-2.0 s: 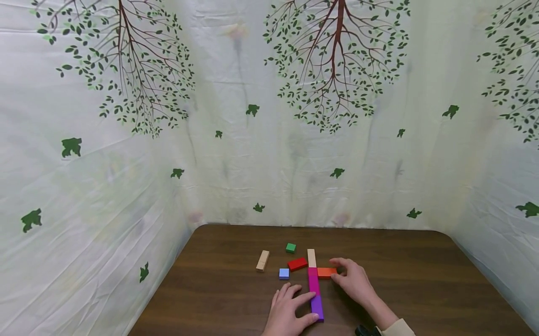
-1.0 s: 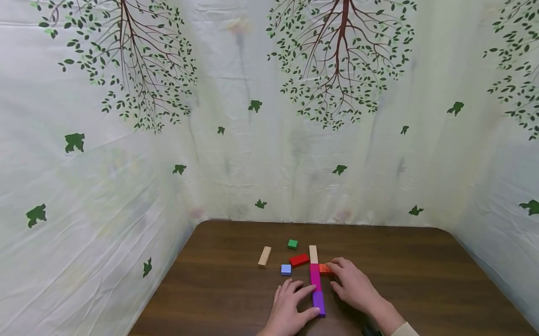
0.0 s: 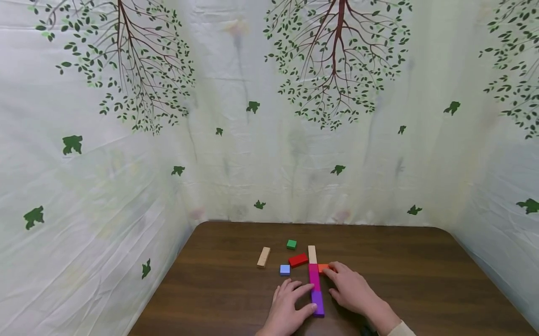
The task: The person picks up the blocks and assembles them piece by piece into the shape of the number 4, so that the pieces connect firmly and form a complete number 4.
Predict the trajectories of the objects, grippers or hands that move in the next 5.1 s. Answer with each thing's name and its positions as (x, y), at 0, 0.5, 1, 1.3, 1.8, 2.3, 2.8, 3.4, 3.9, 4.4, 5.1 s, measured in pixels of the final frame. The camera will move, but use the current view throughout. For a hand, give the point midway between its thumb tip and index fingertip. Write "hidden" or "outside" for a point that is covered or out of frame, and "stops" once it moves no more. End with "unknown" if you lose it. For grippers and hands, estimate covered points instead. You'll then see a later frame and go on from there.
left hand: (307, 294) (298, 272) (290, 256) (293, 257) (294, 259) (294, 261) (294, 259) (292, 258) (297, 262) (295, 266) (295, 268)

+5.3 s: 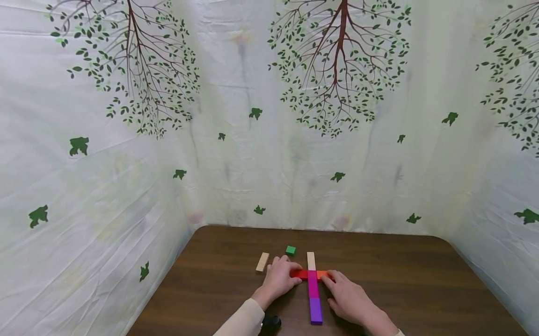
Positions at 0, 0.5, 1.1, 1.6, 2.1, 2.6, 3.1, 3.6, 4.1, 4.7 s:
left hand: (294, 275) (295, 275) (284, 273) (277, 277) (279, 274) (280, 274) (280, 275) (279, 273) (261, 261) (252, 257)

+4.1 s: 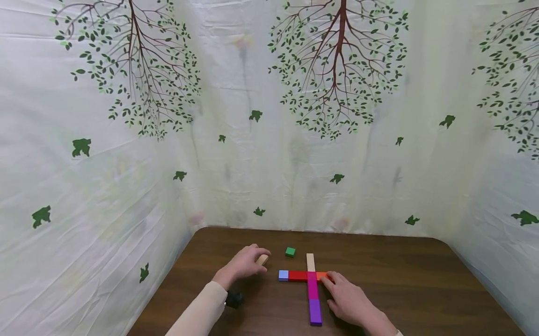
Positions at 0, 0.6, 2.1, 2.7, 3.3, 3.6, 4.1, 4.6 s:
long plain wooden block: (261, 261) (260, 264) (259, 263) (257, 263) (266, 261) (271, 261) (276, 261) (279, 263)
left hand: (261, 263) (252, 258) (254, 261) (252, 260) (260, 256) (265, 256) (271, 257) (273, 258)

